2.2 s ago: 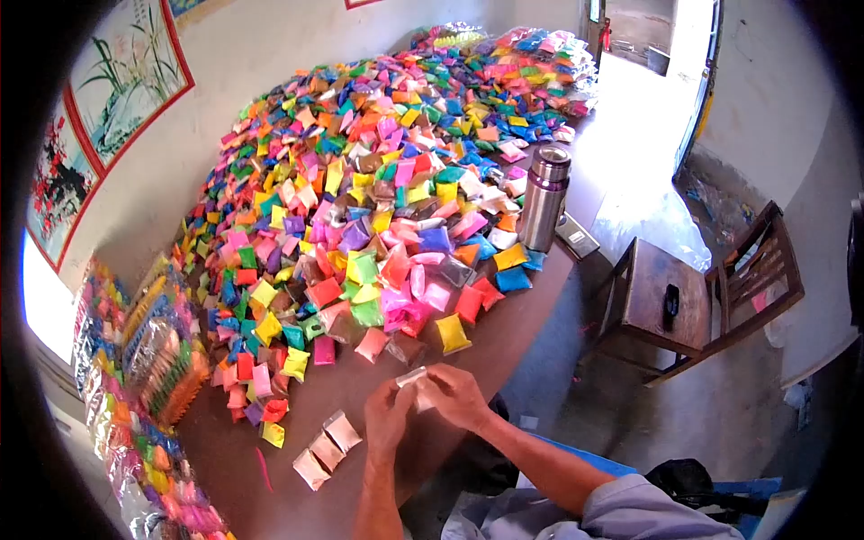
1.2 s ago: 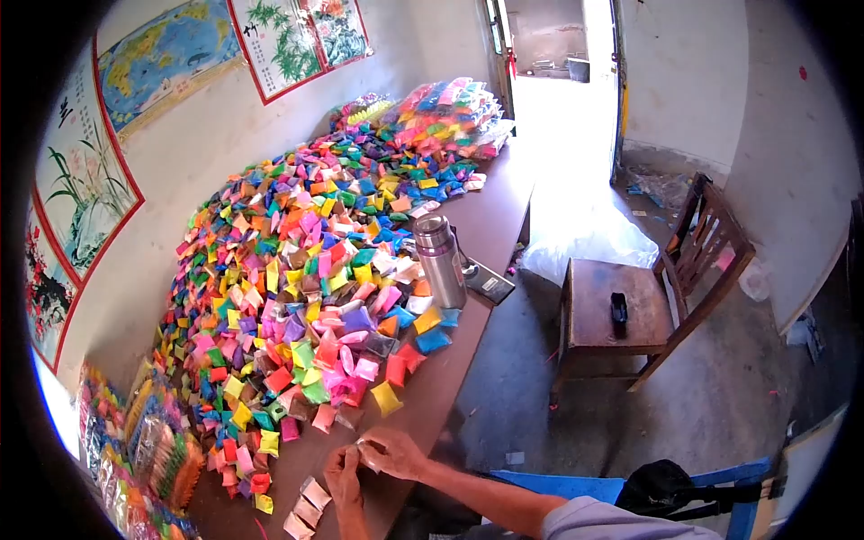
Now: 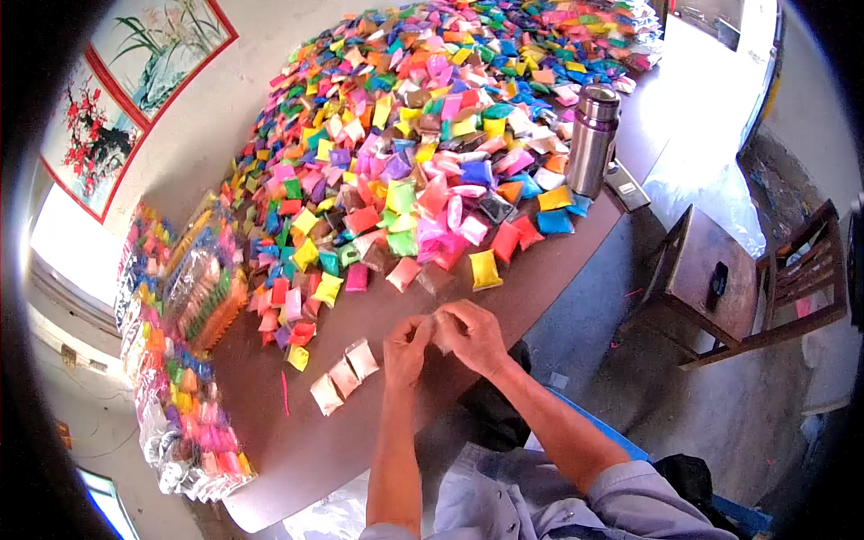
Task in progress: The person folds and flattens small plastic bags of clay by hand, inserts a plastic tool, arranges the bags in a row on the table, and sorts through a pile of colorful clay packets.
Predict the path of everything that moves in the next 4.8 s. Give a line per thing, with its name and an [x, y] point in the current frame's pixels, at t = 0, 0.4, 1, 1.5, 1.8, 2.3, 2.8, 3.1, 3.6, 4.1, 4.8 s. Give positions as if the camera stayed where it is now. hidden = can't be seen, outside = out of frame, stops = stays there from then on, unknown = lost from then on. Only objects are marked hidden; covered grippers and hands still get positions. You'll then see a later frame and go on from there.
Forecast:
small bag of pale peach clay: [440, 332] [441, 330] [441, 330] [438, 321] [433, 321] [432, 318] [433, 316] [439, 309] [442, 306] [441, 309] [441, 319]

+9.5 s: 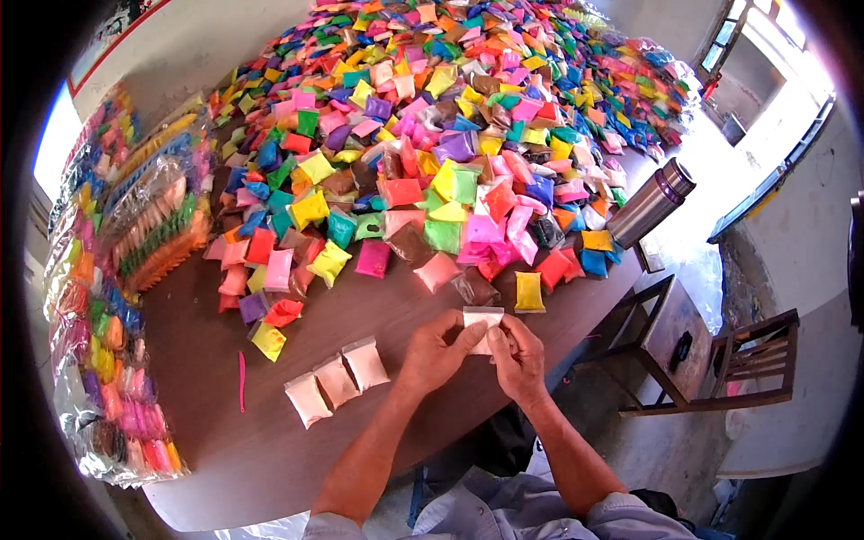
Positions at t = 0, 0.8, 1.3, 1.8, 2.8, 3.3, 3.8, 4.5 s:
small bag of pale peach clay: [482, 328] [488, 321] [490, 317] [493, 318] [486, 333] [483, 340] [482, 347] [487, 348]

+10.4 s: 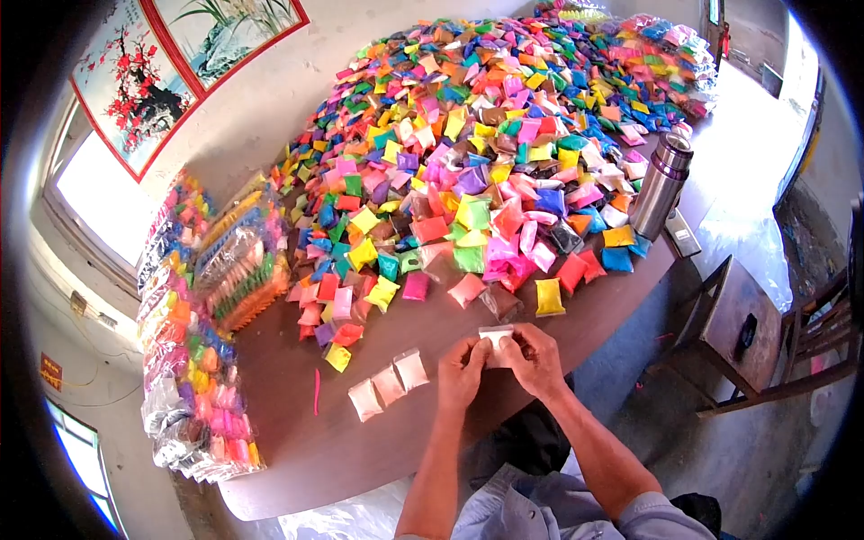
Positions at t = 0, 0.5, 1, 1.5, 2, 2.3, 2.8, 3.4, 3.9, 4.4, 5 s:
small bag of pale peach clay: [497, 346] [498, 353] [498, 358] [498, 353] [498, 353] [494, 347] [497, 343] [495, 338] [497, 334] [505, 330] [507, 332]

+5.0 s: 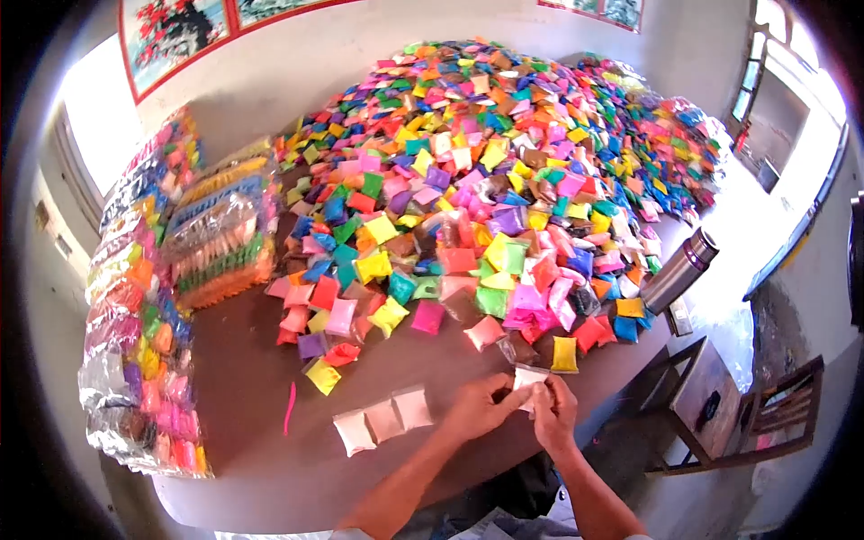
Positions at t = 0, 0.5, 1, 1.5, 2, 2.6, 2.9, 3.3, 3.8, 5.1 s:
small bag of pale peach clay: [528, 385] [524, 393] [520, 402] [516, 404] [516, 406] [521, 401] [521, 396] [522, 392] stops

